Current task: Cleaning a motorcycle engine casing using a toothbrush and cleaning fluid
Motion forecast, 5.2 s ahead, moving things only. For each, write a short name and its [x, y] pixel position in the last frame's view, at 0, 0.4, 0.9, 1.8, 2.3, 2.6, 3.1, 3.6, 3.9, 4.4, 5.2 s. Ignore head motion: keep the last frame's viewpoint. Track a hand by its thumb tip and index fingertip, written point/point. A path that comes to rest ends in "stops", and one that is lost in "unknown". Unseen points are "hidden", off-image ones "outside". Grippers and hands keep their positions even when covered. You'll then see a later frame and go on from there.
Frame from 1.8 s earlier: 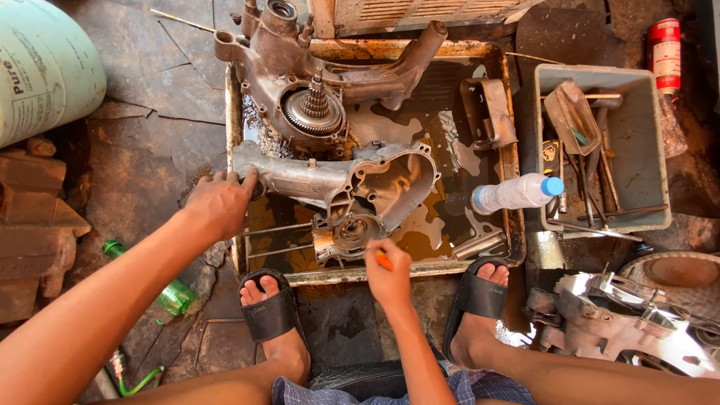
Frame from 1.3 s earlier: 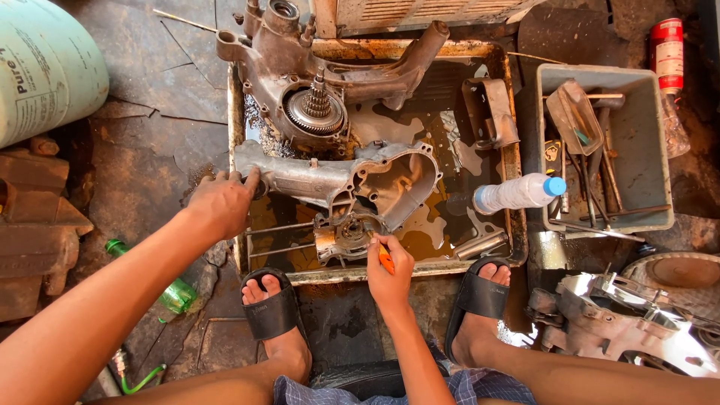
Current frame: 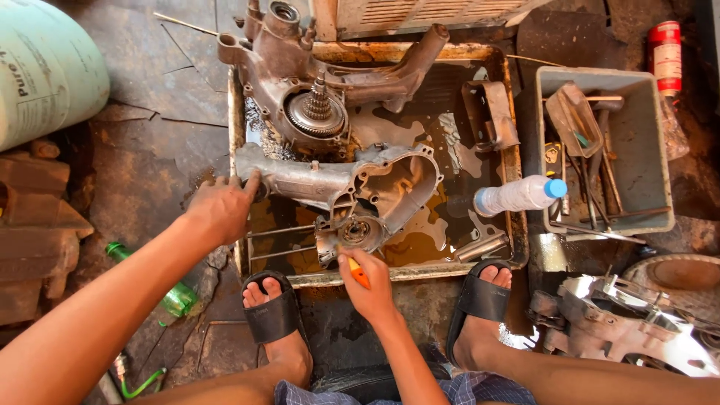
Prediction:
small orange-handled brush: [356, 270] [353, 269] [354, 260] [346, 264] [349, 262] [349, 264] [352, 248] [356, 248] [370, 235] [368, 228] [365, 236]
right hand: [340, 259]/[336, 258] [339, 259]/[335, 258] [343, 253]/[339, 248] [332, 263]/[330, 259] [338, 255]/[335, 252] [344, 251]/[341, 253] [343, 244]/[347, 244] [345, 251]/[347, 247] [372, 233]/[370, 234] [367, 219]/[358, 222] [364, 232]/[355, 233]

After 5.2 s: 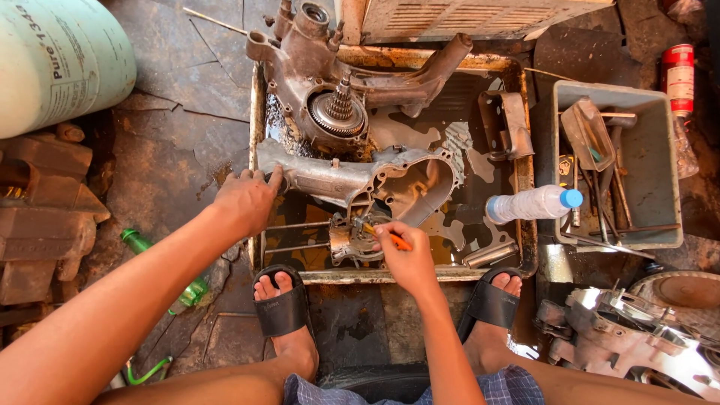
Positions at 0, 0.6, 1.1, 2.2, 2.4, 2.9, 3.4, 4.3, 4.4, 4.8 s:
right hand: [381, 231]/[372, 231] [387, 219]/[376, 224] [393, 219]/[381, 222] [375, 229]/[365, 234] [375, 230]/[367, 238] [379, 220]/[368, 226] [369, 230]/[365, 242] [375, 232]/[367, 246] [372, 234]/[367, 246] [376, 228]/[366, 238]

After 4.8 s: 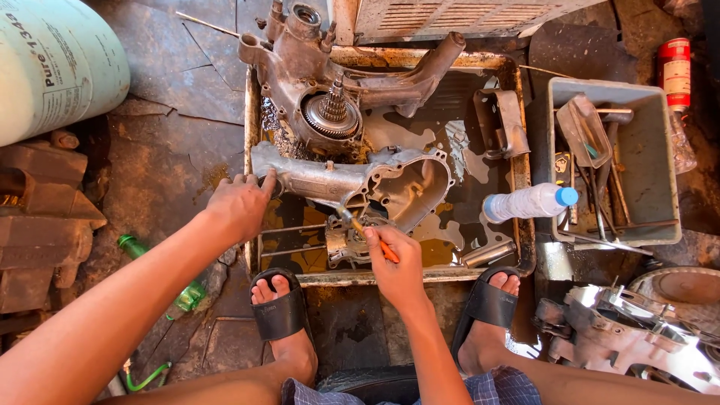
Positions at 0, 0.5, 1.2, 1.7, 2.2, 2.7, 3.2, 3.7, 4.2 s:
small orange-handled brush: [368, 234] [374, 251] [365, 249] [363, 252] [352, 262] [360, 253] [368, 257] [368, 259] [375, 261]
right hand: [371, 230]/[362, 240] [359, 243]/[359, 254] [356, 242]/[351, 251] [354, 245]/[350, 252] [345, 253]/[343, 259] [354, 248]/[345, 252] [359, 250]/[355, 259] [361, 251]/[359, 262] [368, 254]/[366, 260]

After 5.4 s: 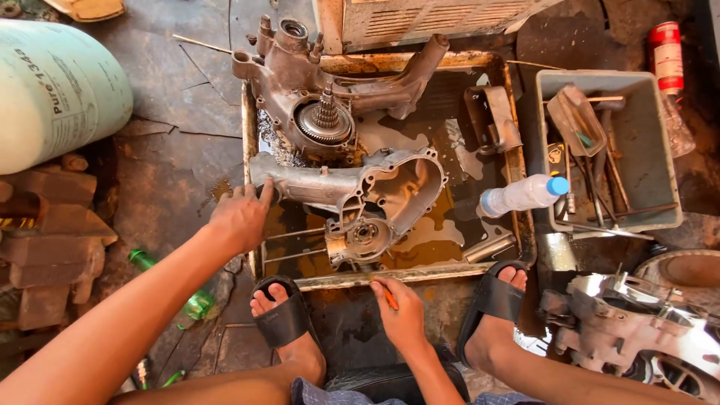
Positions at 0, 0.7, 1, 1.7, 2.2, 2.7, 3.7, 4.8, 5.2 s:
small orange-handled brush: [387, 295] [397, 277] [358, 271] [350, 255] [333, 263] [331, 258] [337, 261] [328, 266] [322, 265]
left hand: [261, 232]/[269, 178] [260, 236]/[268, 178] [263, 236]/[267, 182] [253, 268]/[258, 224] [252, 269]/[254, 239] [252, 273]/[252, 242] [251, 275]/[252, 247] [283, 291]/[276, 259] [295, 292]/[284, 261]
right hand: [375, 287]/[372, 279] [386, 271]/[382, 270] [344, 263]/[344, 265] [343, 253]/[342, 262] [330, 263]/[326, 269] [323, 260]/[323, 260] [331, 258]/[333, 269] [321, 259]/[319, 270] [316, 268]/[320, 273]

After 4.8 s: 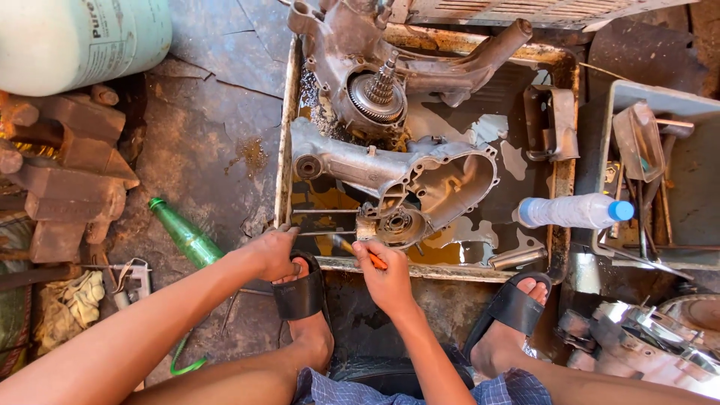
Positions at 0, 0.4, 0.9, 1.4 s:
small orange-handled brush: [361, 253] [356, 251] [379, 248] [481, 253]
left hand: [302, 267]/[297, 231] [314, 270]/[305, 236] [315, 236]/[305, 233] [315, 224]/[302, 229]
right hand: [355, 245]/[351, 256] [350, 254]/[351, 259] [380, 245]/[373, 252] [477, 224]/[440, 244]

